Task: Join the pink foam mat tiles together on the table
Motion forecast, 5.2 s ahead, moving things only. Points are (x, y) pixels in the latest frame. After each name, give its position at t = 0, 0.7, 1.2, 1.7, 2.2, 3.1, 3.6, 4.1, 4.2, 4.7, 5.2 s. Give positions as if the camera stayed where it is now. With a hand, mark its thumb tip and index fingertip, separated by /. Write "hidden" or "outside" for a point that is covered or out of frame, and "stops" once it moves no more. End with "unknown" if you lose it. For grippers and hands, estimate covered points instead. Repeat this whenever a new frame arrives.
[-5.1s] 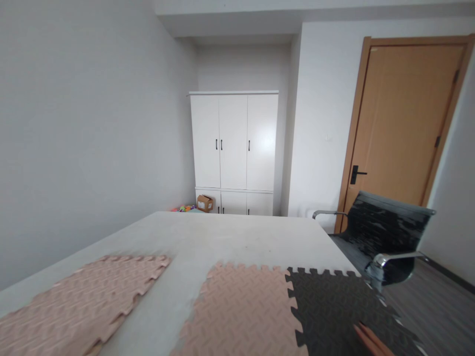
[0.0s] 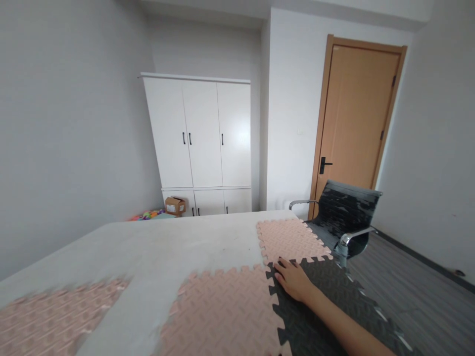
pink foam mat tile: (56, 318) (56, 318) (56, 318) (69, 320) (241, 245) (235, 244) (232, 244) stops
right hand: (277, 273)/(274, 265) (277, 282)/(275, 267) (277, 278)/(276, 268) (279, 283)/(277, 266) (281, 280)/(276, 264) (264, 266)/(263, 254) (261, 268)/(261, 253) (262, 267)/(262, 253) (262, 267)/(262, 252) (264, 268)/(262, 254) (265, 264)/(263, 254)

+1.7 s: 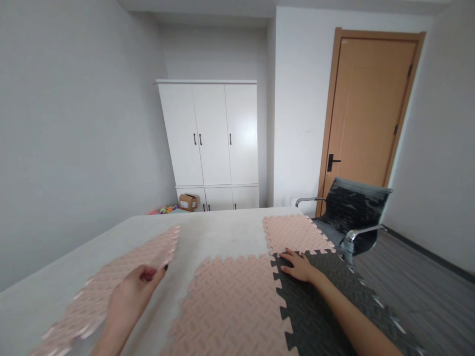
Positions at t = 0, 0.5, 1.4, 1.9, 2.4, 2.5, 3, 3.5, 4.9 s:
pink foam mat tile: (119, 282) (248, 235) (243, 235) (240, 235) stops
left hand: (162, 267)/(155, 277) (276, 256)/(270, 256) (218, 256)/(215, 240) (217, 245)/(213, 238) (211, 248)/(207, 245) (213, 247)/(209, 243) (212, 254)/(210, 248) (208, 259)/(214, 252) (238, 264)/(246, 256)
right hand: (282, 268)/(280, 255) (283, 266)/(280, 253) (269, 254)/(268, 244) (266, 256)/(266, 243) (267, 255)/(267, 243) (267, 255)/(267, 243) (268, 256)/(267, 244) (269, 253)/(268, 244) (266, 256)/(267, 244)

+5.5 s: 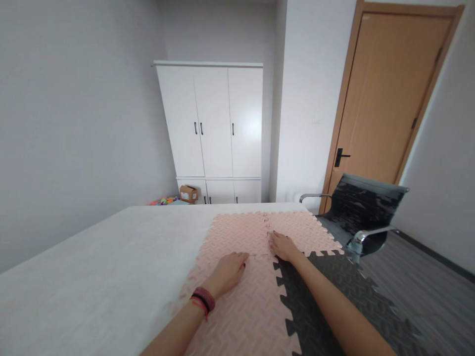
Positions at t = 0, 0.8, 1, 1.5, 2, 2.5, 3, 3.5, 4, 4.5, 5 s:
left hand: (245, 263)/(251, 260) (256, 270)/(260, 262) (245, 252)/(247, 244) (213, 238)/(210, 236) (218, 236)/(216, 231) (266, 240)/(265, 231) (268, 240)/(264, 233) (270, 238)/(265, 227) (272, 235)/(266, 227) (275, 223)/(269, 222) (271, 217)/(268, 213)
right hand: (273, 243)/(272, 233) (335, 249)/(334, 248) (337, 250)/(336, 250) (337, 246)/(338, 245) (334, 247)/(336, 245) (333, 243)/(336, 244) stops

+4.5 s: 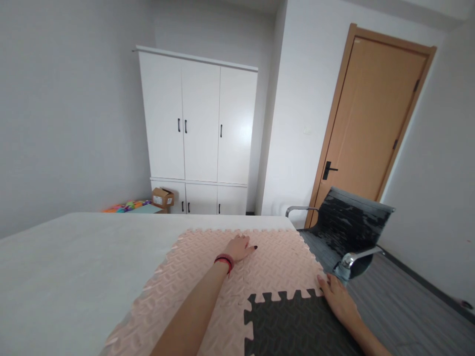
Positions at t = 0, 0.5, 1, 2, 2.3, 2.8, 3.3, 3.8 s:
left hand: (255, 248)/(248, 246) (252, 239)/(248, 233) (251, 238)/(248, 234) (252, 281)/(250, 251) (251, 287)/(250, 251) (250, 290)/(245, 259) (242, 304)/(241, 270) (221, 299)/(217, 269)
right hand: (322, 279)/(324, 276) (321, 277)/(325, 274) (322, 277)/(325, 276) (324, 277)/(326, 276) (325, 277)/(326, 276) (329, 279)/(333, 274) (332, 283)/(335, 276) (332, 283)/(334, 277)

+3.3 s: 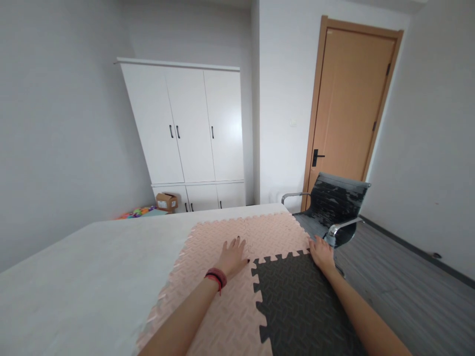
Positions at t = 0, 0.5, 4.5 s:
pink foam mat tile: (276, 234) (276, 234) (229, 196)
black foam mat tile: (306, 301) (306, 301) (276, 280)
left hand: (248, 262)/(245, 242) (233, 260)/(227, 244) (226, 332)/(230, 276)
right hand: (312, 241)/(315, 237) (312, 241)/(315, 238) (292, 325)/(287, 290)

